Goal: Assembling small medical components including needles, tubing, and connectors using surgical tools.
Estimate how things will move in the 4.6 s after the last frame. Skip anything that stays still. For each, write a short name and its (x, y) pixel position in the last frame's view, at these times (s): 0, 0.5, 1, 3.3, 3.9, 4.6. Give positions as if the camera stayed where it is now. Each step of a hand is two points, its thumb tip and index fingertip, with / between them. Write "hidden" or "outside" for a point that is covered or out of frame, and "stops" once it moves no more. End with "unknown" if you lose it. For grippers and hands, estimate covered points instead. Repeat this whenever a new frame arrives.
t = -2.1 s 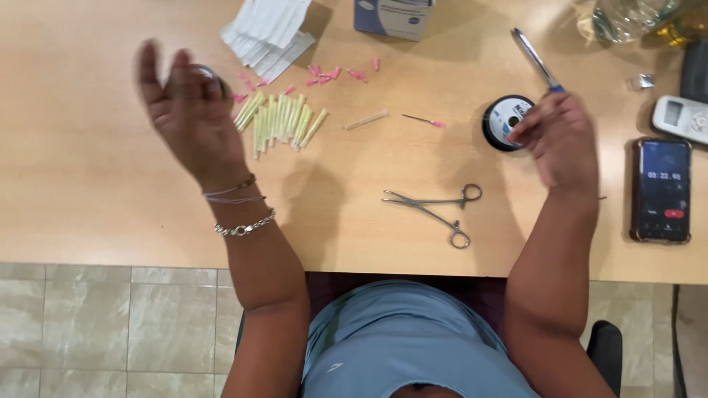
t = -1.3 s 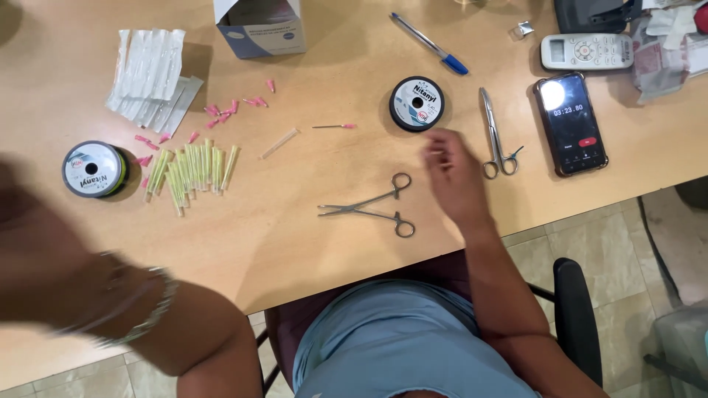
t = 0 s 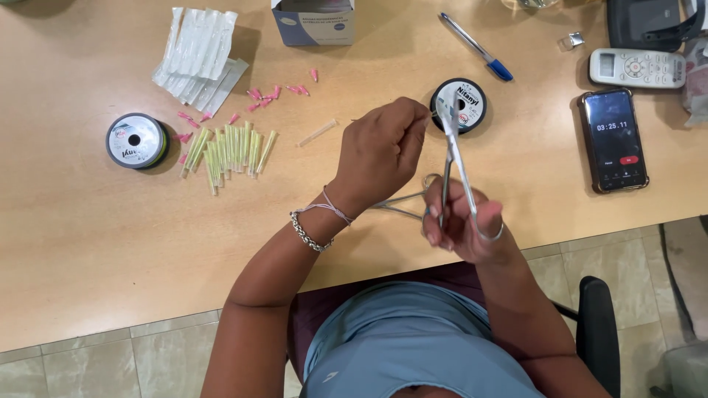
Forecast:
steel surgical scissors: (455, 160) (510, 133) (539, 137) hidden (531, 136) (531, 136)
thin yellow nylon thread: (433, 114) (428, 115) (409, 93) hidden hidden hidden
left hand: (419, 119)/(422, 122) (420, 119)/(422, 118) (402, 96)/(399, 105) unknown
right hand: (511, 211)/(436, 213) (508, 177)/(475, 176) (527, 169)/(551, 159) outside (433, 57)/(437, 26) (445, 81)/(442, 75)

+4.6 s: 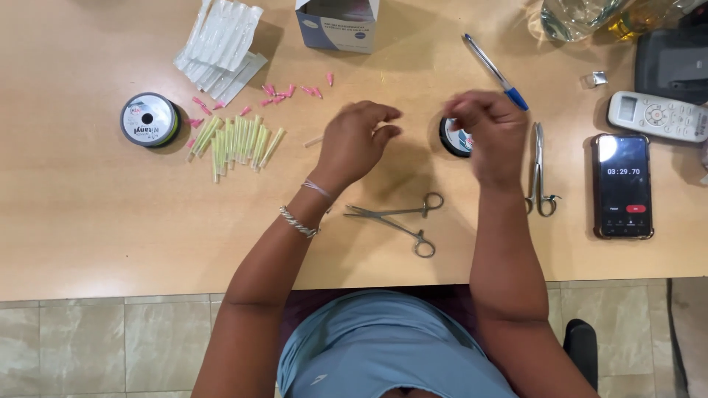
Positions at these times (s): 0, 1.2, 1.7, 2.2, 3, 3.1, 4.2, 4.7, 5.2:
hypodermic needle with pink hub: hidden (341, 120) (343, 123) (346, 126) (347, 126) (331, 117) (325, 116) (352, 131) (389, 161)
thin yellow nylon thread: hidden (375, 142) (370, 141) (367, 141) (371, 142) (362, 141) (359, 148) (366, 150) (390, 144)
left hand: (398, 130)/(398, 118) (327, 113)/(323, 105) (331, 116)/(326, 105) (332, 117)/(328, 107) (334, 118)/(329, 107) (319, 113)/(313, 103) (311, 111)/(301, 94) (339, 122)/(332, 102) (388, 161)/(394, 144)
right hand: (454, 104)/(452, 98) (377, 143)/(382, 140) (374, 143)/(377, 140) (370, 140)/(374, 138) (360, 151)/(385, 123) (365, 151)/(383, 124) (369, 150)/(381, 137) (364, 154)/(386, 133) (393, 133)/(396, 128)

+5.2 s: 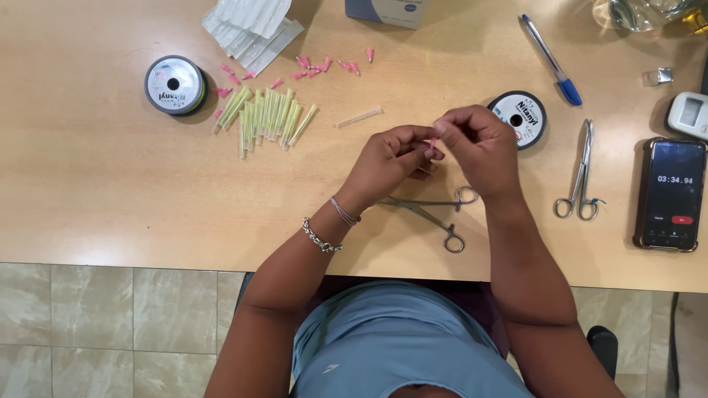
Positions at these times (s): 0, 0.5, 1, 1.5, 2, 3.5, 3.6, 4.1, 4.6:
hypodermic needle with pink hub: (429, 150) (421, 150) (422, 159) (425, 160) (423, 161) (428, 169) stops
thin yellow nylon thread: (435, 133) (417, 189) (414, 197) (418, 196) (420, 200) (447, 126) stops
right hand: (440, 122)/(444, 116) (622, 76)/(621, 74) (430, 135)/(434, 112) (498, 88)/(513, 85) (432, 131)/(440, 114) (459, 104)/(463, 105) (460, 104)/(464, 105) (463, 103)/(466, 103) (463, 106)/(471, 89)

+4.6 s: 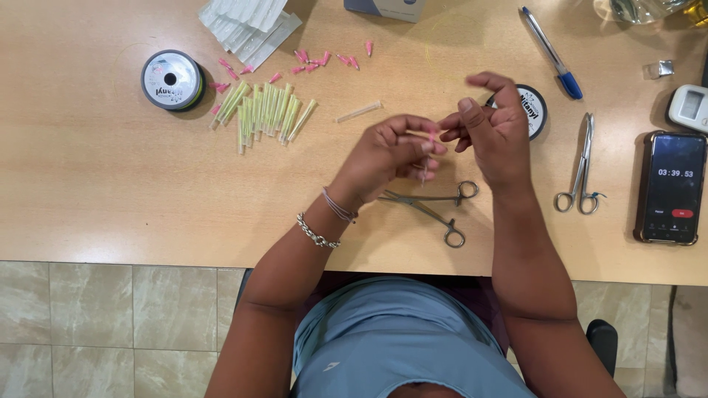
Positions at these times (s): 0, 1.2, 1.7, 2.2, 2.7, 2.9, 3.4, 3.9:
curved steel forceps: (426, 203) (420, 205) (442, 184) (392, 144) (396, 134) (396, 132) (406, 130) (404, 134)
hypodermic needle with pink hub: (427, 161) (364, 73) (396, 84) (400, 86) (397, 86) (403, 89) (414, 89) (413, 92)
thin yellow nylon thread: (445, 119) hidden hidden hidden hidden hidden (428, 51) (423, 53)
left hand: (429, 143)/(433, 126) (341, 80)/(333, 73) (368, 89)/(359, 82) (376, 94)/(368, 92) (376, 96)/(365, 92) (377, 100)/(368, 93) (388, 98)/(390, 87) (384, 96)/(390, 98)
right hand: (464, 98)/(472, 81) (456, 236)/(453, 199) (423, 232)/(448, 197) (368, 196)/(380, 172) (376, 180)/(393, 174) (377, 182)/(394, 173) (383, 178)/(403, 171) (383, 178)/(404, 174)

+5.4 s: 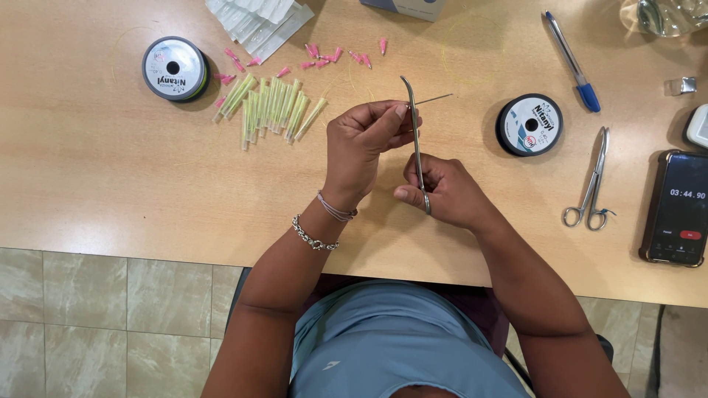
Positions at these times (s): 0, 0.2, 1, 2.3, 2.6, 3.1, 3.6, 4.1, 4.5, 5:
curved steel forceps: (417, 144) (418, 144) (415, 144) (416, 149) (414, 152) (421, 178) (409, 176) (432, 198) stops
hypodermic needle with pink hub: (426, 101) (427, 101) (422, 99) (430, 106) (423, 106) (372, 55) (407, 79) (451, 140) (560, 110) (538, 101)
thin yellow nylon thread: (336, 84) (337, 84) (448, 61) (443, 64) (443, 65) (433, 83) (425, 99) (417, 113) (469, 122) (469, 106)
left hand: (401, 108)/(405, 109) (403, 108)/(406, 108) (399, 104)/(404, 108) (403, 109)/(407, 113) (398, 106)/(407, 111) (349, 77)/(363, 76) (375, 92)/(387, 92) (438, 137)/(444, 142) (428, 127)/(432, 130) (115, 77)/(117, 64)
right hand: (395, 191)/(413, 190) (395, 191)/(413, 190) (393, 184)/(412, 194) (394, 178)/(414, 188) (395, 194)/(409, 204) (417, 227)/(433, 175) (443, 202)/(441, 151) (449, 146)/(455, 135) (529, 111)/(531, 128) (669, 94)/(670, 94)

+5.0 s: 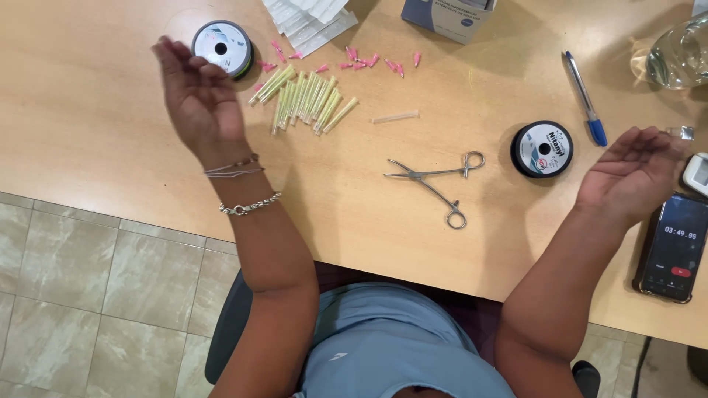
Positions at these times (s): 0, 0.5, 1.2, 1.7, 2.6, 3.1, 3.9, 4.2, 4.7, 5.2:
hypodermic needle with pink hub: (556, 125) (538, 117) hidden hidden (475, 158) stops
thin yellow nylon thread: (492, 123) (492, 111) (470, 78) (472, 76) (476, 78) (475, 78) (475, 76) (475, 76) (474, 75) (470, 157)
left hand: (172, 49)/(175, 37) (362, 76)/(365, 78) (467, 152)/(463, 156) (452, 145)/(442, 155) (467, 167)/(469, 160) (467, 172)/(467, 166) stops
right hand: (670, 138)/(671, 138) (517, 123)/(517, 125) (471, 152)/(474, 155) (462, 148)/(468, 152) (497, 138)/(478, 133) (492, 138)/(486, 142) (486, 143)/(483, 152) (487, 143)/(484, 152) (489, 140)/(485, 149) (494, 137)/(481, 140)

